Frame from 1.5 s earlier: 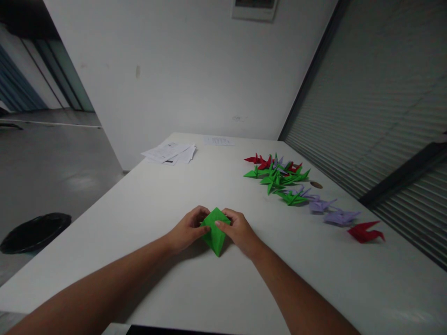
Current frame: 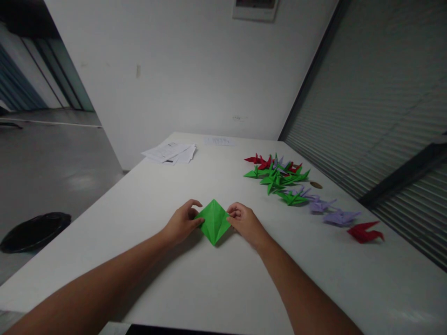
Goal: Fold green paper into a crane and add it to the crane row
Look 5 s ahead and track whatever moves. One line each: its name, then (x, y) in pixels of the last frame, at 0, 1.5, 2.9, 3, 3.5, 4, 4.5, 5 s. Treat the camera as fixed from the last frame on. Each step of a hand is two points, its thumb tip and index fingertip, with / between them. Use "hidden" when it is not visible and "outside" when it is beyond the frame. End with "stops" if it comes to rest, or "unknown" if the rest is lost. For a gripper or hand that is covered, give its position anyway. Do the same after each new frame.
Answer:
green origami paper: (214, 222) (216, 229) (214, 230) (214, 230) (215, 235) stops
left hand: (205, 220)/(202, 209) (211, 240)/(215, 239) (202, 233)/(210, 222) (200, 232)/(209, 221) (202, 226)/(209, 218) stops
right hand: (226, 220)/(227, 214) (220, 242)/(215, 238) (225, 228)/(220, 230) (226, 231)/(220, 229) (222, 228)/(214, 220) (222, 230)/(216, 218) (221, 230)/(218, 222) (223, 230)/(219, 222)

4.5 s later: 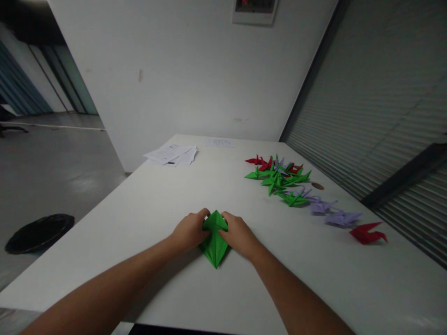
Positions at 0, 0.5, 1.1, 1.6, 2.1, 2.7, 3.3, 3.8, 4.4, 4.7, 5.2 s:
green origami paper: (216, 239) (216, 237) (215, 236) (214, 239) (211, 244) (210, 245) (209, 244) (211, 238) (222, 229) stops
left hand: (205, 231)/(210, 219) (205, 231)/(208, 218) (203, 231)/(204, 223) (205, 233)/(205, 225) (214, 232)/(209, 221) (214, 232)/(206, 227) (209, 233)/(211, 223) (205, 225)/(207, 222) (215, 254)/(221, 245) (215, 254)/(217, 248) (222, 265)/(227, 239)
right hand: (222, 232)/(218, 224) (224, 231)/(220, 224) (229, 223)/(225, 221) (225, 235)/(223, 225) (224, 243)/(219, 231) (223, 247)/(218, 237) (218, 241)/(218, 234) (219, 233)/(219, 232) (230, 224)/(232, 227) stops

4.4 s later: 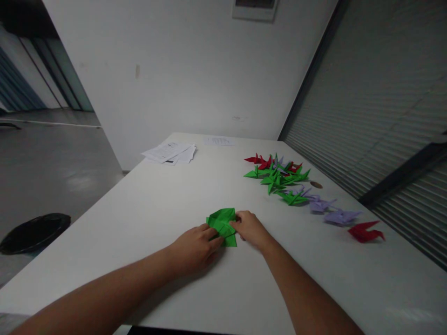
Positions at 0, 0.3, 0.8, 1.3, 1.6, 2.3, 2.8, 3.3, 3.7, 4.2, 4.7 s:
green origami paper: (222, 228) (222, 228) (222, 227) (223, 227) (224, 230) (222, 228) (222, 229) (222, 230) (224, 231) (228, 235) (230, 237)
left hand: (215, 253)/(222, 244) (215, 254)/(217, 248) (223, 265)/(228, 238) (220, 264)/(228, 239) (217, 264)/(227, 242) (217, 265)/(226, 249) (200, 224)/(208, 214) (205, 229)/(214, 217) (205, 235)/(222, 226) (208, 237)/(223, 233) (210, 239)/(225, 232)
right hand: (230, 223)/(232, 227) (232, 223)/(233, 227) (233, 222)/(234, 228) (231, 227)/(234, 229) (233, 219)/(237, 226) (230, 228)/(233, 230) (231, 228)/(232, 230) (230, 228)/(231, 230) (230, 228)/(231, 229) (230, 224)/(230, 208) (228, 228)/(234, 199)

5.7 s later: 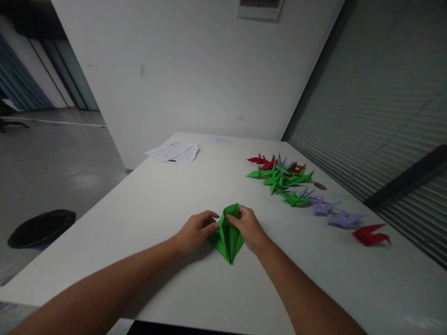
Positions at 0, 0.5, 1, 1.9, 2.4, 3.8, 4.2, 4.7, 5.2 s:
green origami paper: (228, 234) (229, 239) (231, 240) (225, 239) (224, 241) (217, 242) (218, 243) (221, 225) (221, 219)
left hand: (219, 225)/(220, 220) (225, 237)/(223, 230) (226, 231)/(222, 236) (223, 232)/(230, 210) (219, 218)/(226, 217) (218, 227)/(218, 225) (218, 226)/(217, 224) (215, 218)/(215, 215) (219, 225)/(213, 210)
right hand: (224, 215)/(227, 215) (222, 216)/(226, 218) (223, 214)/(228, 218) (224, 214)/(230, 215) (227, 213)/(232, 213) (229, 221)/(220, 216) (230, 218)/(220, 219) (226, 213)/(225, 206) (223, 214)/(228, 208)

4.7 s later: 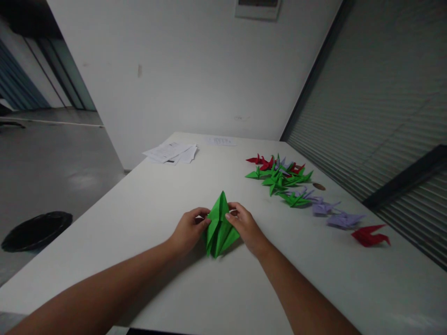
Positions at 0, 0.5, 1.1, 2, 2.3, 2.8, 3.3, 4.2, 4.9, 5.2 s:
green origami paper: (220, 227) (220, 221) (218, 225) (217, 234) stops
left hand: (213, 220)/(213, 217) (218, 227)/(211, 212) (215, 221)/(212, 224) (214, 232)/(218, 226) (216, 242)/(220, 220) (215, 259)/(218, 217) (210, 260)/(220, 223) (214, 254)/(221, 224) (216, 255)/(220, 219) (216, 258)/(220, 216)
right hand: (225, 215)/(224, 207) (222, 216)/(226, 210) (220, 221)/(224, 209) (219, 231)/(216, 217) (218, 235)/(213, 220) (218, 250)/(213, 218) (217, 250)/(214, 219) (217, 250)/(213, 219) (217, 251)/(212, 218) (218, 250)/(210, 224)

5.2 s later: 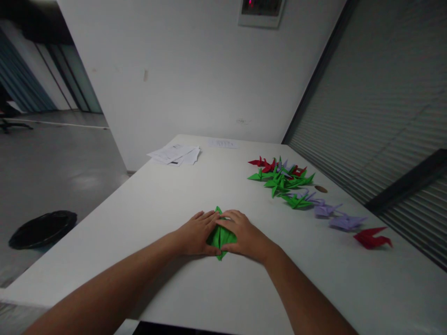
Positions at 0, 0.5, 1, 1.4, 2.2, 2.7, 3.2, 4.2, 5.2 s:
left hand: (220, 257)/(224, 216) (219, 256)/(222, 215) (214, 248)/(217, 231) (208, 255)/(216, 244) (210, 263)/(222, 236) (208, 262)/(220, 237) (215, 233)/(221, 225) (219, 247)/(226, 213) (217, 231)/(223, 226)
right hand: (222, 249)/(214, 223) (222, 254)/(209, 253) (221, 258)/(213, 250) (224, 250)/(215, 241) (226, 239)/(221, 232) (227, 239)/(221, 234) (229, 231)/(223, 229) (222, 238)/(219, 213) (229, 228)/(227, 215)

